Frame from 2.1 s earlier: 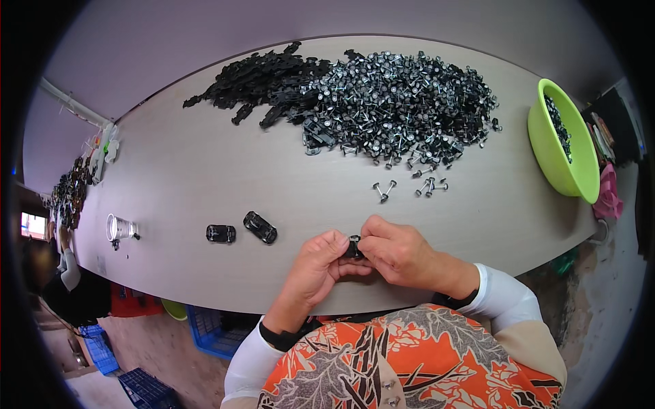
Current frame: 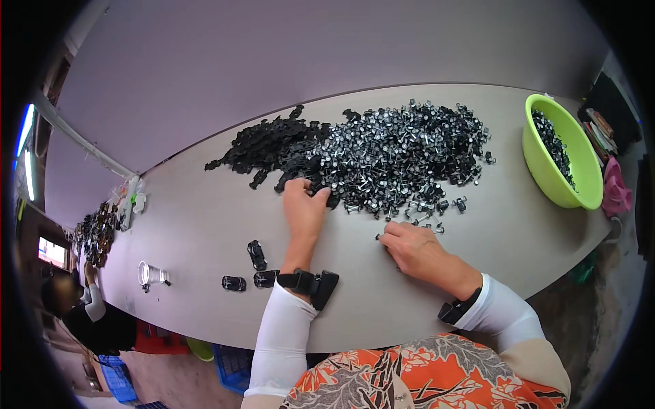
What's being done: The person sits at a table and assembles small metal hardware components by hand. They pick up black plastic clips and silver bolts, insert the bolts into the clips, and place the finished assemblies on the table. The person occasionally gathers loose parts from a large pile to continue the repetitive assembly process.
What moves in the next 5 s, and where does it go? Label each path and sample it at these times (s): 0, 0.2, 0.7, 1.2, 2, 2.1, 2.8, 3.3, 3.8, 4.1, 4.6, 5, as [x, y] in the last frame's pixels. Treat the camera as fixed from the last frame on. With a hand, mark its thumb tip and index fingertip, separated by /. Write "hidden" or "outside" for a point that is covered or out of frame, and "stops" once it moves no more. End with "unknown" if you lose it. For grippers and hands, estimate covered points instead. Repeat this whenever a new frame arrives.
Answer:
black toy car chassis: [310, 191] [314, 202] [319, 236] [350, 274] [368, 286] [357, 282] [373, 277] [373, 281] [360, 292] [354, 305] [349, 301] [298, 299]
metal axle with wheels: [386, 241] [386, 241] [377, 257] [367, 273] hidden hidden hidden hidden hidden hidden hidden hidden
small gearbox with wheeled axle: [460, 204] [460, 204] [460, 204] [460, 204] [460, 204] [460, 204] [463, 236] [388, 279] hidden hidden hidden hidden
left hand: [323, 191]/[309, 187] [314, 202]/[313, 196] [306, 224]/[314, 221] [350, 273]/[349, 264] [361, 275]/[365, 277] [352, 271]/[357, 270] [358, 274]/[367, 265] [356, 271]/[367, 278] [354, 280]/[363, 290] [353, 288]/[362, 297] [344, 296]/[349, 306] [349, 304]/[346, 311]
right hand: [393, 248]/[390, 245] [397, 243]/[394, 238] [388, 250]/[390, 246] [375, 277]/[365, 262] [400, 281]/[395, 268] [440, 241]/[435, 231] [468, 233]/[466, 233] [406, 281]/[399, 279] [376, 300]/[373, 296] [363, 314]/[356, 297] [368, 302]/[357, 296] [358, 315]/[341, 307]

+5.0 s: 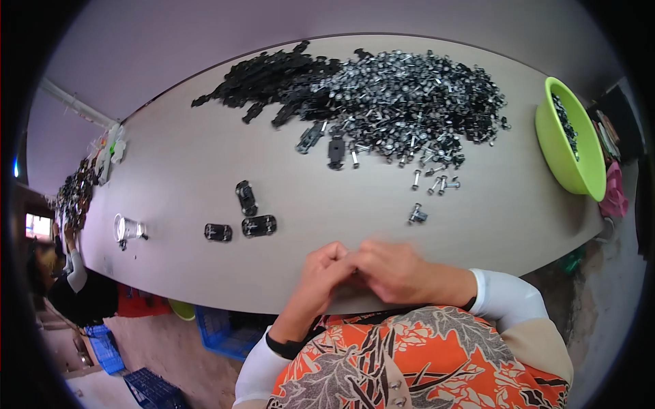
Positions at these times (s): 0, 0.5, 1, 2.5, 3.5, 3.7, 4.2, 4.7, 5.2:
black toy car chassis: [293, 251] [240, 245] [235, 239] stops
black toy car chassis: [336, 151] [336, 151] [336, 151] [387, 224] [389, 213] [388, 217] [397, 221] [391, 234] hidden
small gearbox with wheeled axle: hidden hidden hidden hidden [458, 163] [458, 170] [409, 219] hidden hidden
left hand: [354, 258]/[349, 267] [232, 243]/[226, 251] [316, 216]/[308, 215] [391, 208]/[392, 216] [381, 204]/[389, 205] [382, 200]/[395, 206] [381, 212]/[393, 219] [385, 219]/[386, 234] [383, 252]/[368, 251]
right hand: [364, 272]/[348, 262] [437, 193]/[438, 186] [438, 198]/[435, 188] [414, 230]/[408, 215] [467, 165]/[461, 157] [467, 180]/[463, 172] [416, 228]/[413, 221] [406, 243]/[400, 239] [390, 262]/[373, 246]

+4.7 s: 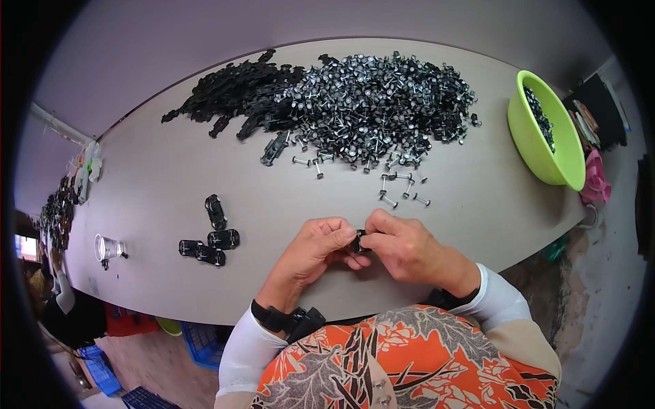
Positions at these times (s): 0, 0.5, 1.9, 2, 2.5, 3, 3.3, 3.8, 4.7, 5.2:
black toy car chassis: [358, 241] hidden [235, 239] stops
black toy car chassis: [274, 148] [274, 148] [276, 144] [275, 156] [347, 215] [355, 227] [364, 234] [367, 235] [358, 228] [359, 228]
left hand: [351, 227]/[354, 241] [352, 259]/[337, 259] [273, 157]/[265, 141] [275, 167]/[269, 153] [353, 221]/[347, 210] [355, 213]/[357, 218] [361, 221]/[364, 228] [356, 223]/[362, 224] [350, 219]/[356, 213] [347, 216]/[356, 215]
right hand: [374, 250]/[368, 246] [360, 270]/[339, 256] [407, 227]/[402, 218] [407, 227]/[402, 218] [380, 239]/[373, 222] [378, 236]/[373, 220] [381, 242]/[375, 226] [392, 236]/[391, 227] [398, 239]/[399, 236] [406, 229]/[402, 214]

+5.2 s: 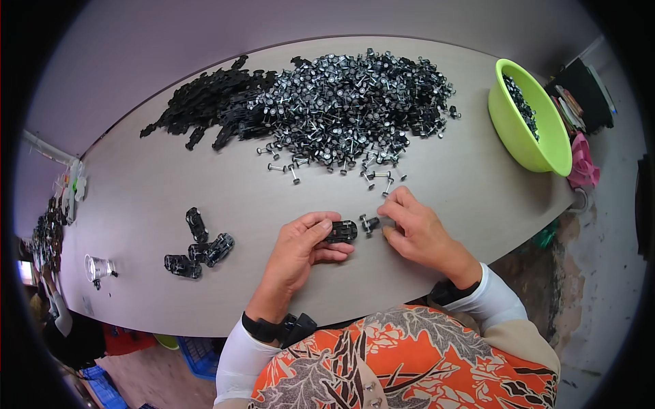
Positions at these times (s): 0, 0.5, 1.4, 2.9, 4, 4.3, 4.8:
black toy car chassis: [340, 232] [340, 229] [330, 228] [339, 243] [238, 268] [217, 249] [217, 249]
small gearbox with wheeled axle: [369, 224] [366, 222] [353, 232] hidden hidden hidden hidden
left hand: [327, 220]/[337, 218] [322, 224]/[329, 218] [322, 218]/[343, 221] [331, 232]/[336, 235] [250, 261]/[236, 261] [175, 194]/[157, 186] [256, 90]/[233, 77]
right hand: [389, 229]/[384, 214] [377, 231]/[372, 226] [368, 235]/[362, 233] [359, 243]/[351, 242] [364, 235]/[355, 223] [367, 231]/[362, 224] [365, 233]/[362, 227]

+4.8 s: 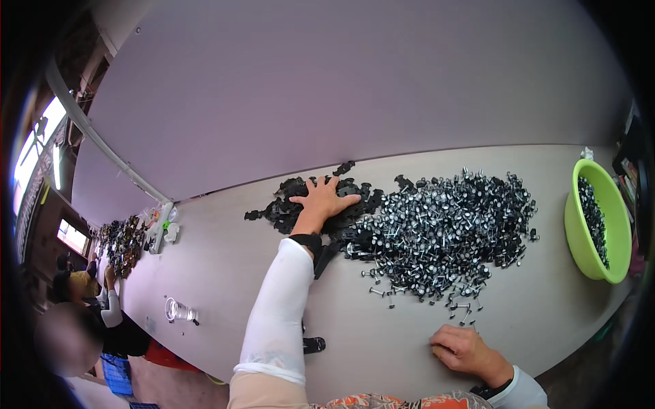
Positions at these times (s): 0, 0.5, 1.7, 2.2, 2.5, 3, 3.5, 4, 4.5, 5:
black toy car chassis with wheels: hidden hidden hidden [288, 348] [274, 371] hidden hidden hidden hidden hidden
black toy car chassis: [313, 345] [313, 345] [313, 345] [303, 371] [282, 393] hidden hidden hidden hidden hidden
pile of black plastic chassis plates: [319, 207] [320, 267] [335, 299] stops
black plastic chassis plate: hidden [283, 190] [283, 190] [283, 190] [283, 190] [283, 190] [288, 185] [321, 247] hidden hidden
left hand: [358, 200]/[336, 180] [350, 265]/[333, 232] [320, 339]/[289, 302] [309, 366]/[283, 340] [288, 388]/[267, 364] [242, 384]/[231, 374] [279, 191]/[262, 187] [319, 246]/[312, 239] [367, 199]/[352, 183] [380, 189]/[380, 183]
right hand: [436, 348]/[434, 343] [435, 349]/[432, 343] [442, 344]/[439, 341] [444, 341]/[440, 337] [447, 339]/[444, 335] [441, 339]/[440, 336] [439, 343]/[437, 336] stops

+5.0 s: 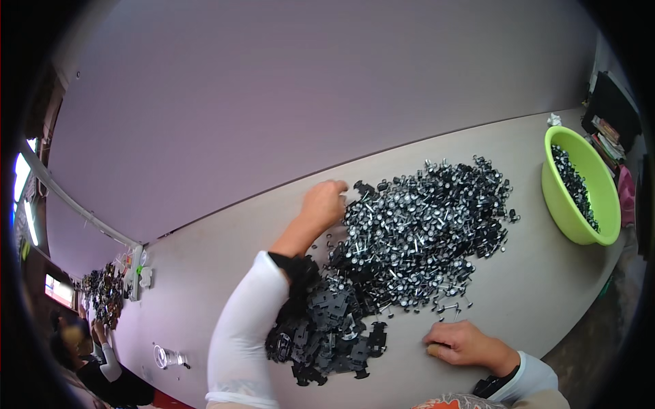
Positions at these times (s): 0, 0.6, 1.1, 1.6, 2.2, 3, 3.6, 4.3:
black plastic chassis plate: [364, 189] [315, 239] [223, 369] hidden hidden hidden hidden hidden
black plastic chassis plate: hidden hidden hidden hidden hidden [385, 362] [395, 347] [414, 369]
left hand: [345, 199]/[345, 193] [306, 240]/[302, 234] [220, 357]/[208, 346] [321, 366]/[295, 337] [334, 372]/[330, 356] [371, 363]/[365, 354] [394, 349]/[388, 338] [417, 367]/[417, 356]
right hand: [431, 350]/[428, 344] [432, 347]/[430, 340] [438, 336]/[435, 331] [443, 326]/[443, 323] [419, 359]/[418, 354] [472, 327]/[468, 324] [466, 338]/[462, 334] [444, 317]/[445, 302]

